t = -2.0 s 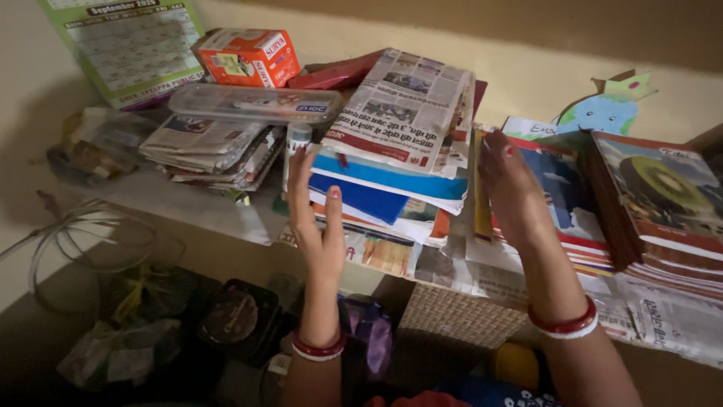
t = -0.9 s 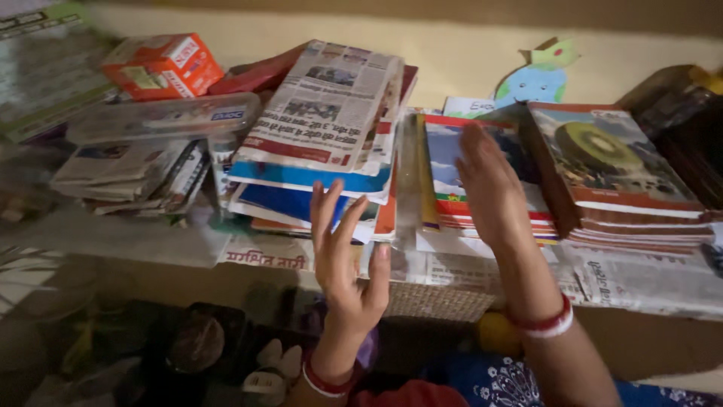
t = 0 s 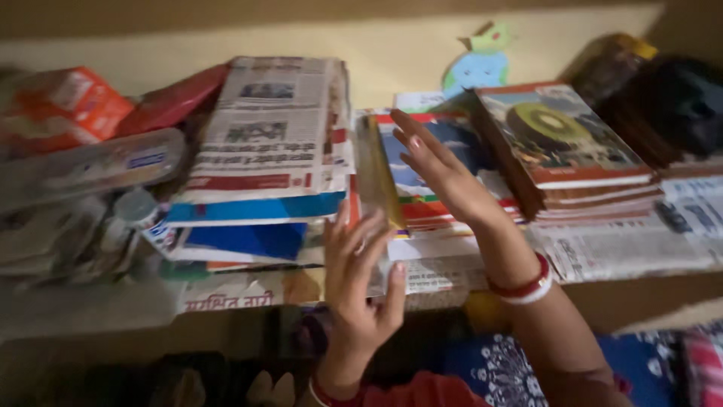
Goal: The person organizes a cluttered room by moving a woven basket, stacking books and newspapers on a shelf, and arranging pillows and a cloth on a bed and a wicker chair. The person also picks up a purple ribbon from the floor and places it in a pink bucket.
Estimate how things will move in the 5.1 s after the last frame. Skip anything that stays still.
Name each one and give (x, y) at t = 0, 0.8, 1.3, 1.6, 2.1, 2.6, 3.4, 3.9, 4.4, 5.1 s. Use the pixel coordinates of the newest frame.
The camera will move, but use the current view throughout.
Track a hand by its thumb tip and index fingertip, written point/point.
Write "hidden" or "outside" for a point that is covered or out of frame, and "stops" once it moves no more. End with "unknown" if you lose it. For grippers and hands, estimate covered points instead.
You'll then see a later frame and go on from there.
left hand: (396, 261)/(388, 228) outside outside unknown
right hand: (416, 143)/(400, 117) outside unknown

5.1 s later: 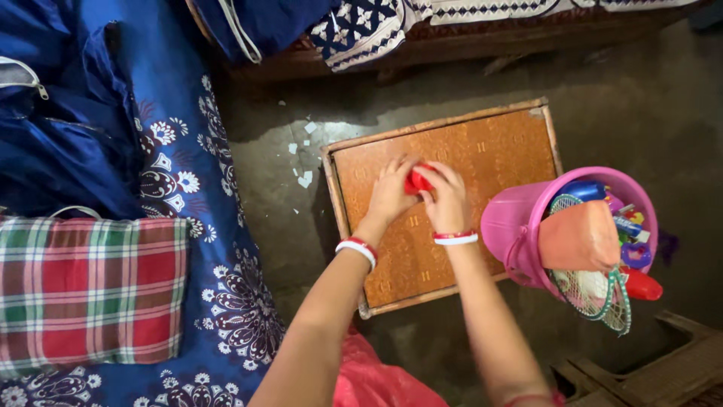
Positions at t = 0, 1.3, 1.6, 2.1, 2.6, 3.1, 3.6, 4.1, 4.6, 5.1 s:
red bottle cap: (421, 177) (418, 178) (414, 178) (380, 159) stops
red plastic bottle: (413, 181) (414, 182) (406, 181) (405, 126) stops
pink bucket of toys: (573, 232) (573, 232) (573, 232) (573, 232) (573, 251) (574, 283) outside outside outside outside
left hand: (421, 195)/(414, 158) (426, 192)/(423, 161) (412, 202)/(401, 160) (415, 285)/(401, 255) (501, 272)/(479, 244) (502, 308)/(476, 288) outside outside outside outside
right hand: (422, 191)/(418, 169) (432, 186)/(423, 165) (416, 210)/(416, 177) (501, 315)/(498, 305) (555, 243)/(546, 243) (565, 259)/(561, 258) (507, 403)/(500, 382) outside outside outside

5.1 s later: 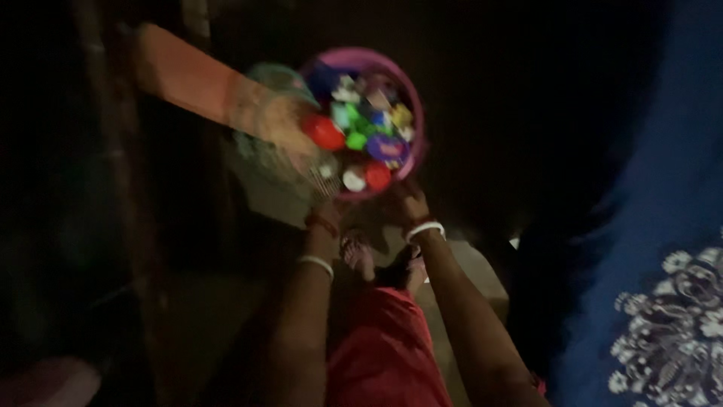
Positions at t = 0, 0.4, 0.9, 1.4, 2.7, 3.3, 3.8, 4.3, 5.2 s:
pink bucket of toys: (357, 122) (276, 58) (245, 30) (245, 30) hidden hidden hidden hidden hidden
left hand: (329, 195)/(334, 189) (273, 100)/(279, 95) (349, 156)/(361, 143) outside outside outside outside outside outside
right hand: (392, 193)/(394, 178) (376, 167)/(365, 144) (430, 170)/(426, 149) outside outside outside outside outside outside

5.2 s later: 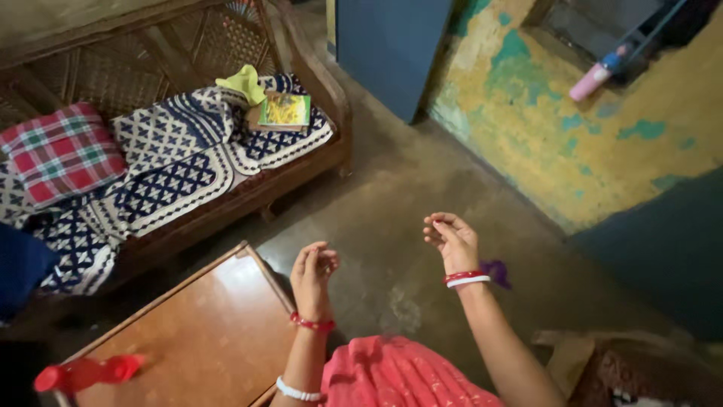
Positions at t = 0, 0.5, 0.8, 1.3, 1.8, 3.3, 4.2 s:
green illustrated notebook: (285, 111) (285, 111) (285, 111) (285, 111) (332, 116) (315, 132) (270, 330)
brown-covered notebooks: (271, 116) (271, 116) (271, 116) (271, 116) (322, 117) (311, 143) (300, 317)
left hand: (314, 250)/(323, 246) (309, 213)/(317, 209) (285, 175)/(291, 172) (280, 135)/(289, 133) (320, 146)/(325, 146) (320, 134)/(309, 130) (323, 348)/(303, 363)
right hand: (439, 224)/(437, 218) (423, 173)/(420, 169) (402, 141)/(400, 136) (363, 109)/(360, 107) (352, 105)/(351, 102) (323, 106)/(317, 98) (235, 279)/(251, 313)

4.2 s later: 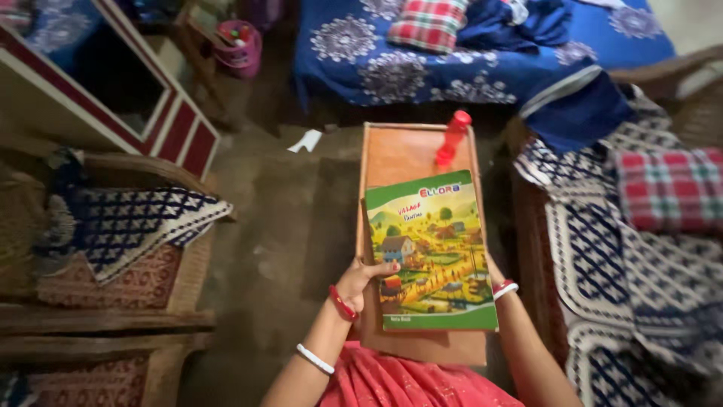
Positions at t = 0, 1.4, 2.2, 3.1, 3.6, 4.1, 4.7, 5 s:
green illustrated notebook: (430, 252) (251, 86) outside outside outside outside outside outside
brown-covered notebooks: (427, 283) (227, 83) outside outside outside outside outside outside
left hand: (396, 265)/(395, 248) (184, 63)/(200, 41) outside outside outside outside outside outside
right hand: (487, 234)/(451, 239) (287, 89)/(276, 88) outside outside outside outside outside outside

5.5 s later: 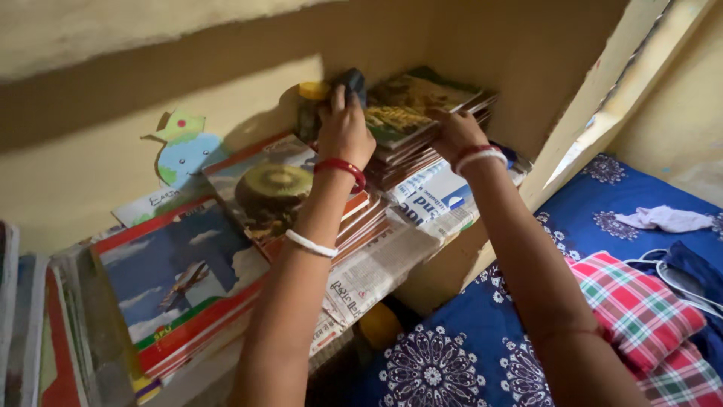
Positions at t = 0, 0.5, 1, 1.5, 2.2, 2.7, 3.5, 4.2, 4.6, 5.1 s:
green illustrated notebook: (416, 105) (413, 107) (423, 98) (448, 128) (414, 177) (33, 357) (18, 349) (33, 339) (11, 339) outside
brown-covered notebooks: (427, 122) (268, 172) stops
black pouch: (349, 90) (342, 103) (345, 103) (340, 105) (272, 156) stops
left hand: (361, 129)/(352, 96) (370, 153)/(373, 135) (371, 156)/(362, 127) (379, 156)/(362, 128) (398, 177)/(358, 133) (55, 383)/(29, 354) outside outside/(8, 374) (76, 395)/outside outside
right hand: (432, 129)/(433, 113) (397, 147)/(399, 130) (391, 151)/(398, 133) (427, 178)/(415, 154) (467, 196)/(461, 183) (187, 333)/(128, 342) (142, 351)/(135, 311) (130, 335)/(161, 278) (127, 368)/(139, 290) (195, 403)/(176, 386)

